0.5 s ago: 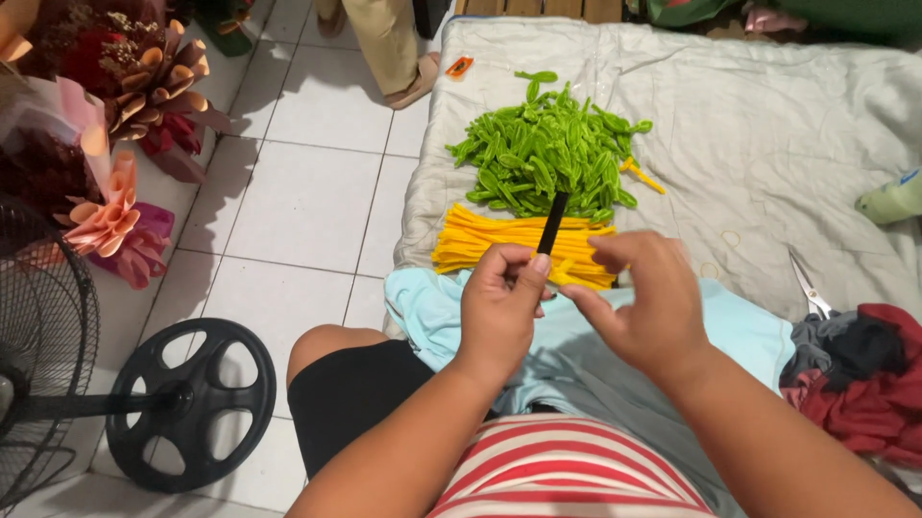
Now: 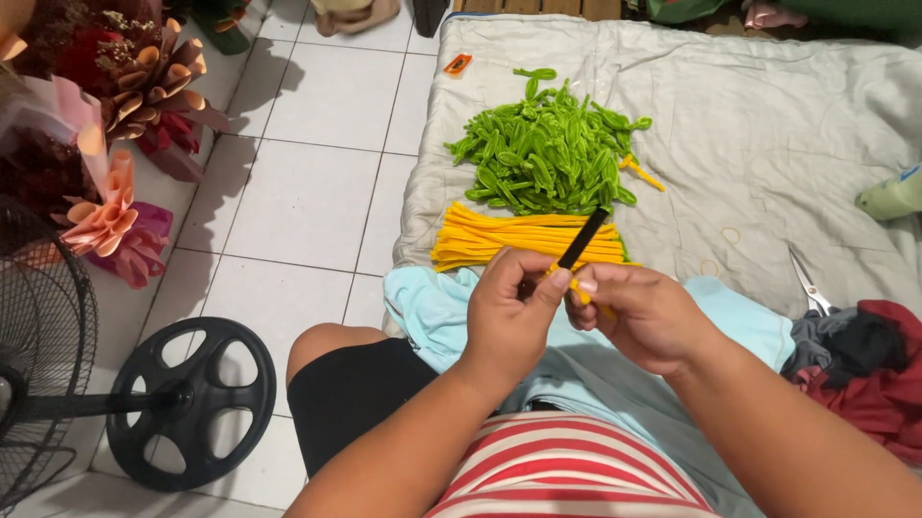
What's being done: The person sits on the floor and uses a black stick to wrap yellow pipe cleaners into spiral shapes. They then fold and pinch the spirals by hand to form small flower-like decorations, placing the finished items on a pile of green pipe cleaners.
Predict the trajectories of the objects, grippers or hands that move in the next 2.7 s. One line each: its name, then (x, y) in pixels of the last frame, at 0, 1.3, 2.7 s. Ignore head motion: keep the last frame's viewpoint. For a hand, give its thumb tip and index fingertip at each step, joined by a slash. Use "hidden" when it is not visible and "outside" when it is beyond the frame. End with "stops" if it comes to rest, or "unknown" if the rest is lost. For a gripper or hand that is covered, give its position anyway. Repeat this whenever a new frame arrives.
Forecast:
black stick: (579, 243) (568, 239) (595, 287)
yellow pipe cleaner: (579, 291) (568, 281) (636, 274)
left hand: (563, 272)/(552, 269) (556, 268)/(554, 266) (548, 324)/(531, 312)
right hand: (582, 284)/(579, 299) (577, 282)/(573, 283) (616, 279)/(612, 263)

